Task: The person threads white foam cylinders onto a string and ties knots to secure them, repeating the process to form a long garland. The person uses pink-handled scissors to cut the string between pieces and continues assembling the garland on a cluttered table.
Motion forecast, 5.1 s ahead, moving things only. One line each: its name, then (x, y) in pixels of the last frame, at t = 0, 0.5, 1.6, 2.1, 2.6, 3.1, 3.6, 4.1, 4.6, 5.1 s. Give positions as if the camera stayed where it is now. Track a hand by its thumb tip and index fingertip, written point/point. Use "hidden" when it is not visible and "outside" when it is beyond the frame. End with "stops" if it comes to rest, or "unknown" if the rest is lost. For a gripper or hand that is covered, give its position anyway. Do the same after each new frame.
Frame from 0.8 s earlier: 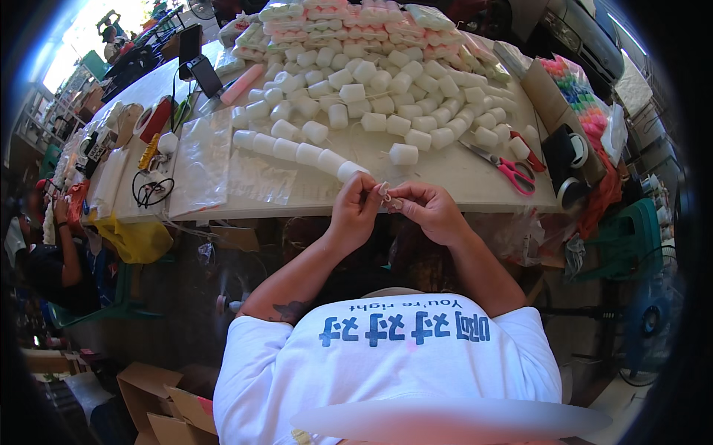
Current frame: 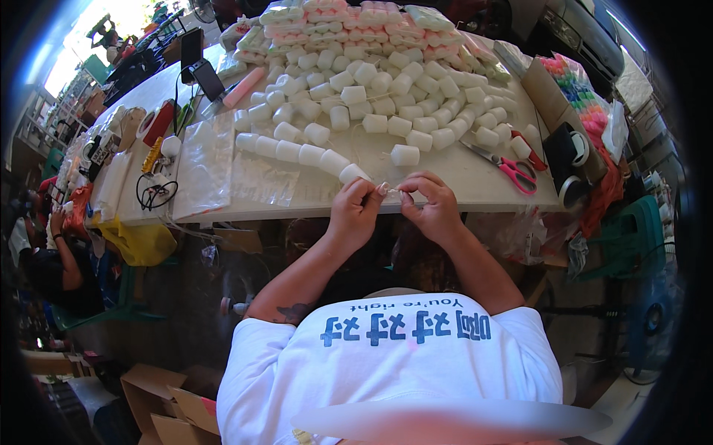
string of white foam cylinders: (308, 155) (308, 156) (291, 151) (306, 155) (309, 156) (310, 155) (312, 156) (320, 159) stops
left hand: (384, 190)/(375, 198) (381, 199)/(374, 202) (350, 167)/(343, 141) (371, 186)/(360, 156) (373, 190)/(362, 163) (375, 190)/(364, 165) (387, 190)/(378, 165) (407, 188)/(399, 158) stops
right hand: (403, 197)/(403, 190) (396, 206)/(396, 199) (426, 180)/(423, 171) (418, 178)/(421, 173) (420, 177)/(422, 171) (421, 170)/(422, 169) (416, 189)/(413, 181) (429, 183)/(431, 178) (418, 179)/(423, 175) (417, 181)/(420, 177)

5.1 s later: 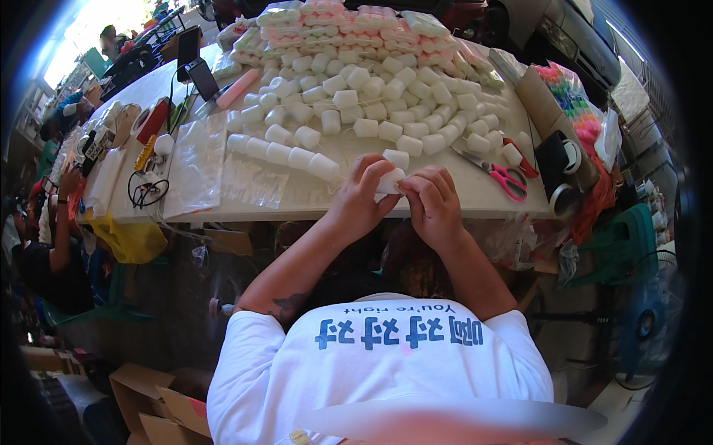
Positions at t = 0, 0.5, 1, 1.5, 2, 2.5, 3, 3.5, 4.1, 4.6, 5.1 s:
string of white foam cylinders: (309, 160) (308, 160) (309, 162) (312, 159) (300, 158) (299, 158) (300, 158) (300, 158) (270, 152) (269, 151) (285, 157)
pink-handled scissors: (497, 174) (497, 174) (497, 174) (495, 173) (508, 188) (517, 211) (489, 204) (426, 180) (367, 228) (431, 202) (480, 175)
left hand: (393, 196)/(389, 166) (394, 196)/(394, 165) (393, 192)/(387, 174) (393, 190)/(378, 174) (386, 182)/(372, 171) (386, 178)/(373, 169) (384, 175)/(372, 165) (386, 177)/(371, 164) (272, 137)/(293, 116) (298, 140)/(290, 130) (362, 177)/(339, 147)
right hand: (405, 186)/(408, 182) (399, 187)/(407, 179) (408, 180)/(406, 162) (509, 187)/(510, 178) (508, 203)/(515, 194) (442, 197)/(473, 154) (418, 202)/(431, 169) (396, 204)/(405, 167) (385, 239)/(357, 248) (427, 212)/(425, 196) (480, 174)/(474, 147)

